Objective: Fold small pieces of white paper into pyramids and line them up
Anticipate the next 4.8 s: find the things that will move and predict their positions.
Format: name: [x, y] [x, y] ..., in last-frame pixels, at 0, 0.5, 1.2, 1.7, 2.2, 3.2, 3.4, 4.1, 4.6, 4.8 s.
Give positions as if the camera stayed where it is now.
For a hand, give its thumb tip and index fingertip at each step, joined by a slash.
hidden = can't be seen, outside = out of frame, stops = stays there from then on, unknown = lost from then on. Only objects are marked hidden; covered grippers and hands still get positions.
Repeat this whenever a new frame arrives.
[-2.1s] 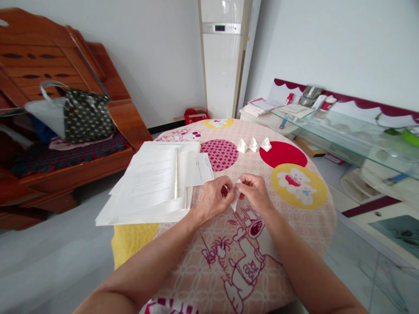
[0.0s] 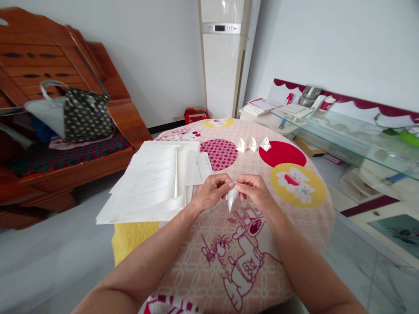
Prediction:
small folded white paper: [232, 196] [238, 180] [226, 180] [231, 191] [232, 190] [234, 193] [235, 194] [235, 191] stops
left hand: [237, 184]/[229, 193] [223, 176]/[228, 183] [226, 178]/[222, 181] [234, 188]/[232, 187] [237, 190]/[233, 184] [233, 188]/[230, 190] [235, 187]/[231, 189] [235, 186]/[232, 184] stops
right hand: [234, 186]/[240, 193] [252, 169]/[253, 176] [243, 179]/[240, 177] [237, 185]/[236, 187] [237, 182]/[236, 187] [234, 184]/[238, 190] [235, 185]/[240, 190] [237, 186]/[237, 189] [236, 185]/[236, 188] [238, 179]/[239, 187]

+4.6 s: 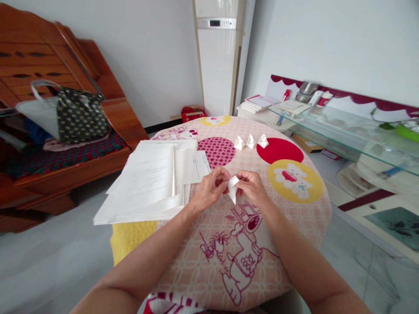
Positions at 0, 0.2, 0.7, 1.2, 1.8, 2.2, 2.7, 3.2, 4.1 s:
small folded white paper: [232, 188] [233, 187] [232, 189] [225, 178] [224, 175] [227, 171] [226, 170] [225, 172] [224, 172]
left hand: [231, 182]/[228, 181] [231, 182]/[228, 179] [232, 179]/[229, 184] [223, 170]/[220, 175] [217, 167]/[216, 175] [222, 173]/[218, 178] [231, 181]/[231, 177] [231, 182]/[231, 177] [229, 178]/[223, 177]
right hand: [233, 182]/[234, 185] [235, 176]/[237, 184] [233, 178]/[234, 183] [226, 185]/[226, 185] [228, 184]/[228, 173] [234, 178]/[232, 168] [235, 179]/[230, 167] [232, 181]/[225, 169] [228, 182]/[225, 165]

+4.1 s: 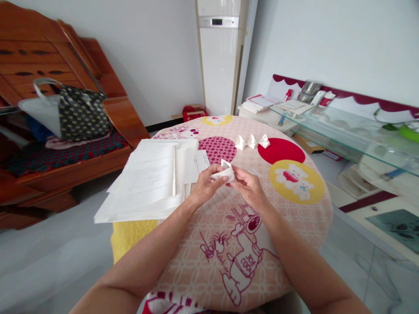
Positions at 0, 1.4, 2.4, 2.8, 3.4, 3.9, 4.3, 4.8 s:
small folded white paper: [225, 172] [220, 169] [228, 169] [226, 172] [234, 178] [232, 181] [233, 182] [234, 184]
left hand: [230, 178]/[224, 177] [228, 174]/[223, 175] [223, 171]/[223, 172] [224, 171]/[220, 175] [233, 186]/[230, 183] [230, 187]/[221, 187] [229, 186]/[222, 186] [231, 185]/[231, 181]
right hand: [229, 182]/[226, 164] [231, 177]/[227, 176] [231, 177]/[230, 185] [235, 176]/[233, 167] [238, 177]/[237, 180] stops

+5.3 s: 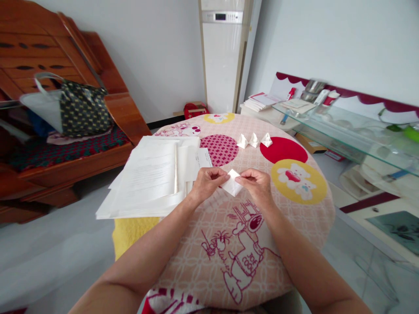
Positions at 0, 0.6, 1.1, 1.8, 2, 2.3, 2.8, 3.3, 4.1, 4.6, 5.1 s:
left hand: [230, 176]/[227, 182] [226, 172]/[222, 176] [229, 176]/[223, 182] [233, 179]/[227, 186] [237, 183]/[231, 190] [239, 183]/[232, 191] [240, 186]/[235, 191] [231, 177]/[228, 183] [232, 184]/[224, 189] [230, 179]/[225, 184] [223, 178]/[225, 178]
right hand: [236, 179]/[240, 180] [236, 176]/[236, 182] [235, 178]/[235, 183] [242, 174]/[243, 179] [241, 174]/[242, 179] [241, 173]/[244, 180] [240, 175]/[242, 182] [229, 186]/[232, 191] [235, 179]/[238, 187] [242, 175]/[243, 179] [234, 197]/[240, 200]

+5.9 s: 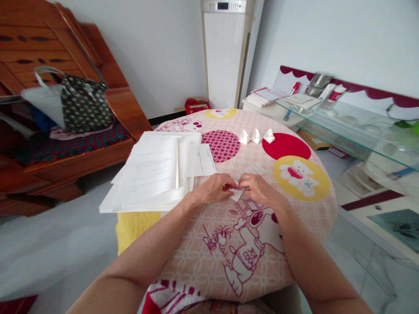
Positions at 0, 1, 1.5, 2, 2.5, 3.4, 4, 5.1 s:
left hand: [232, 192]/[236, 191] [230, 188]/[231, 192] [229, 184]/[225, 191] [229, 182]/[226, 185] [229, 182]/[226, 184] [229, 182]/[226, 186] [229, 183]/[226, 185] [225, 187]/[226, 184]
right hand: [249, 192]/[238, 196] [240, 190]/[242, 196] [243, 186]/[243, 191] [241, 184]/[243, 188] [247, 184]/[247, 186] [245, 186]/[245, 187] [246, 187]/[245, 187] [233, 188]/[235, 187]

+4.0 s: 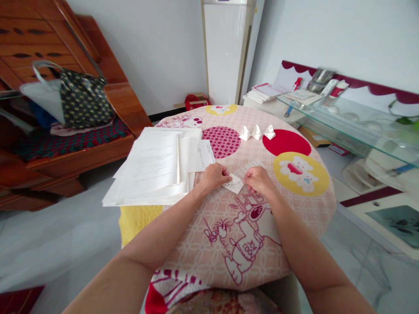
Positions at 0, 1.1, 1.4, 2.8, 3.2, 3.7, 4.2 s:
small folded white paper: [234, 183] [232, 184] [230, 183] [235, 184] [235, 188] [238, 174] [240, 168]
left hand: [229, 178]/[226, 180] [226, 183]/[226, 179] [223, 183]/[226, 179] [230, 181]/[235, 172] [232, 183]/[231, 180] [236, 172]/[231, 170] [234, 169]/[229, 166]
right hand: [246, 182]/[245, 183] [233, 183]/[235, 183] [229, 183]/[233, 182] [249, 181]/[246, 181] [245, 183]/[246, 182] [241, 173]/[247, 177] [240, 171]/[240, 174]

